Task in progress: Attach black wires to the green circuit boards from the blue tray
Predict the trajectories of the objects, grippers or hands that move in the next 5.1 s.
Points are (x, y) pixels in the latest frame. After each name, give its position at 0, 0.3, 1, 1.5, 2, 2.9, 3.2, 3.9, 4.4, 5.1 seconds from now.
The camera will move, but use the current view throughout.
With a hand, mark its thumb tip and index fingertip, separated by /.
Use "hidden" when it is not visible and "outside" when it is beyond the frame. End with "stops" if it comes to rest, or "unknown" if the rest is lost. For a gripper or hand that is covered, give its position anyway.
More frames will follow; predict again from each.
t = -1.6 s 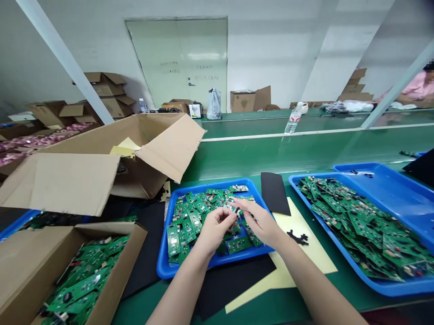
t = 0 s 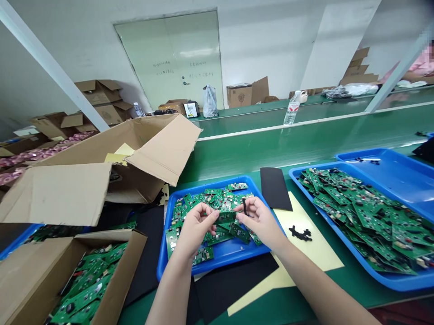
green circuit board: (226, 217) (229, 214) (230, 236) (229, 233) (231, 233) (232, 233) (232, 233) (237, 238) (234, 236) (240, 233)
short black strip: (245, 207) (248, 203) (243, 205) (237, 217) (236, 218) (236, 215) (238, 217) (239, 216) (240, 215) (243, 213)
left hand: (221, 211)/(211, 217) (228, 215)/(214, 222) (241, 221)/(246, 218) (235, 221)/(242, 220) (235, 221)/(245, 216) (234, 218)/(246, 216) (236, 217)/(243, 226) (242, 224)/(247, 243) (241, 220)/(247, 233) (245, 225)/(253, 217)
right hand: (237, 214)/(243, 209) (239, 211)/(249, 205) (241, 212)/(245, 209) (242, 218)/(233, 217) (242, 221)/(234, 198) (242, 223)/(232, 204) (245, 219)/(235, 204) (245, 219)/(234, 222) (247, 213)/(242, 212) (245, 215)/(244, 216)

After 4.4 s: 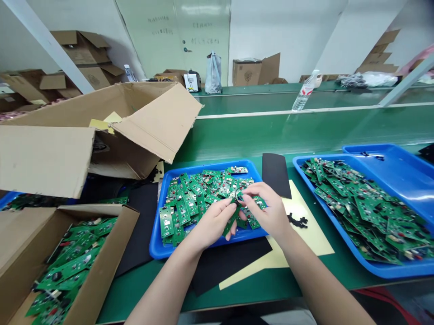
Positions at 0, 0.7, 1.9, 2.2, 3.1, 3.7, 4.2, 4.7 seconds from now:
green circuit board: (231, 219) (237, 217) (241, 203) (243, 205) (243, 202) (248, 213) (245, 220) (247, 204)
short black strip: (239, 199) (242, 197) (243, 202) (244, 205) (246, 198) (247, 196) (247, 201) (249, 198)
left hand: (240, 203)/(245, 217) (244, 209)/(252, 202) (240, 207)/(247, 191) (244, 212)/(252, 195) (244, 210)/(247, 191) (247, 212)/(253, 198) (245, 216)/(253, 210) (245, 213)/(251, 195)
right hand: (247, 197)/(242, 196) (245, 199)/(244, 200) (246, 210)/(238, 192) (247, 211)/(241, 187) (251, 201)/(247, 203) (259, 196)/(249, 196) (259, 197)/(246, 200) (260, 195)/(255, 185)

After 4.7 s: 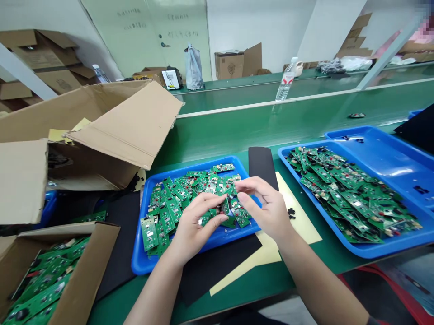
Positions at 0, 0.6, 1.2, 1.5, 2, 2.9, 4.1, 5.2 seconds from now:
green circuit board: (229, 208) (225, 206) (223, 207) (225, 208) (226, 212) (227, 223) (225, 194) hidden
black foam sheet: (218, 265) (218, 265) (218, 265) (218, 265) (218, 265) (218, 265) (218, 265) (208, 277)
left hand: (227, 217)/(232, 197) (224, 213)/(228, 195) (217, 208)/(220, 200) (219, 210)/(223, 202) (227, 221)/(227, 201) (225, 216)/(232, 207) (224, 197)/(229, 200) (177, 294)/(173, 276)
right hand: (240, 196)/(235, 187) (233, 206)/(228, 209) (231, 210)/(232, 214) (228, 215)/(234, 218) (230, 211)/(232, 216) (234, 204)/(228, 199) (234, 178)/(232, 181) (232, 260)/(223, 258)

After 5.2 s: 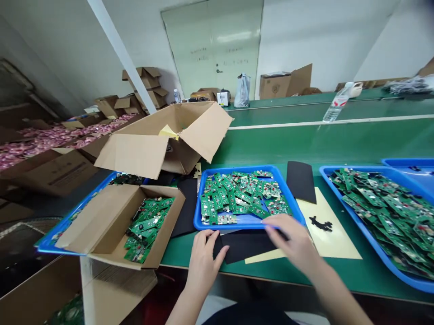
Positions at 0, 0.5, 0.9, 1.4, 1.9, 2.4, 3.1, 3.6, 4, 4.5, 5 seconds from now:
long black strip: hidden hidden hidden hidden hidden hidden hidden (328, 230) (326, 223) (324, 212) (283, 179)
black foam sheet: (244, 245) (260, 248) (262, 251) (263, 253) (261, 252) (260, 252) (258, 250) (254, 251) (248, 241) (252, 241) (252, 241)
left hand: (222, 245)/(220, 234) (228, 251)/(224, 236) (231, 253)/(225, 237) (237, 266)/(226, 239) (234, 259)/(228, 241) (235, 260)/(228, 241) (249, 274)/(252, 254) (249, 277)/(250, 251) (251, 267)/(246, 240) (264, 217)/(264, 214) (257, 193)/(255, 193)
right hand: (270, 228)/(263, 226) (245, 255)/(233, 247) (240, 248)/(230, 241) (239, 256)/(230, 246) (233, 249)/(226, 248) (230, 252)/(225, 254) (242, 237)/(240, 239) (381, 225)/(393, 228) unknown

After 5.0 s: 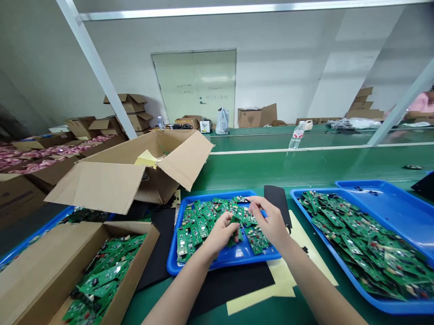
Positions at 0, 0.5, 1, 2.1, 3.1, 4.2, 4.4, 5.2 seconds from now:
green circuit board: (235, 226) (232, 233) (234, 235) (235, 233) (241, 237) (235, 217) (228, 216) (237, 220)
long black strip: (261, 209) (243, 219) (243, 223) (245, 222) (246, 225) (240, 218) (235, 220) (250, 237)
left hand: (239, 224)/(237, 224) (235, 222)/(242, 221) (238, 223)/(246, 219) (239, 221)/(244, 224) (245, 221)/(245, 242) (233, 219)/(234, 211) (226, 216)/(227, 208) (234, 221)/(238, 215)
right hand: (254, 206)/(246, 202) (244, 220)/(235, 206) (242, 224)/(233, 209) (244, 223)/(236, 208) (247, 217)/(239, 210) (246, 227)/(242, 229) (250, 234)/(242, 224) (245, 227)/(235, 215)

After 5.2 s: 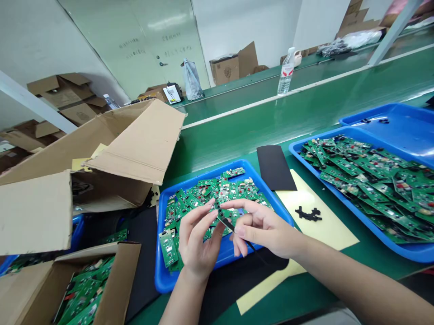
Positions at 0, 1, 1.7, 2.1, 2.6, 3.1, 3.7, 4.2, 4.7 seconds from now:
green circuit board: (222, 219) (219, 219) (227, 218) (228, 220) (235, 225) (240, 230) (243, 226) (246, 241) (237, 216)
long black strip: (245, 241) (231, 219) (233, 218) (234, 219) (239, 223) (240, 223) (243, 222) (240, 227) hidden
left hand: (219, 219)/(221, 214) (218, 219)/(223, 220) (227, 221)/(228, 216) (229, 225)/(228, 214) (239, 237)/(234, 220) (240, 238)/(235, 221) (242, 235)/(240, 222) (246, 245)/(246, 240) (243, 231)/(243, 224)
right hand: (235, 231)/(220, 211) (234, 225)/(242, 231) (232, 224)/(239, 225) (235, 227)/(236, 220) (238, 223)/(241, 225) (243, 223)/(239, 227) (245, 214)/(237, 216) (250, 218)/(236, 222) (252, 218)/(234, 222)

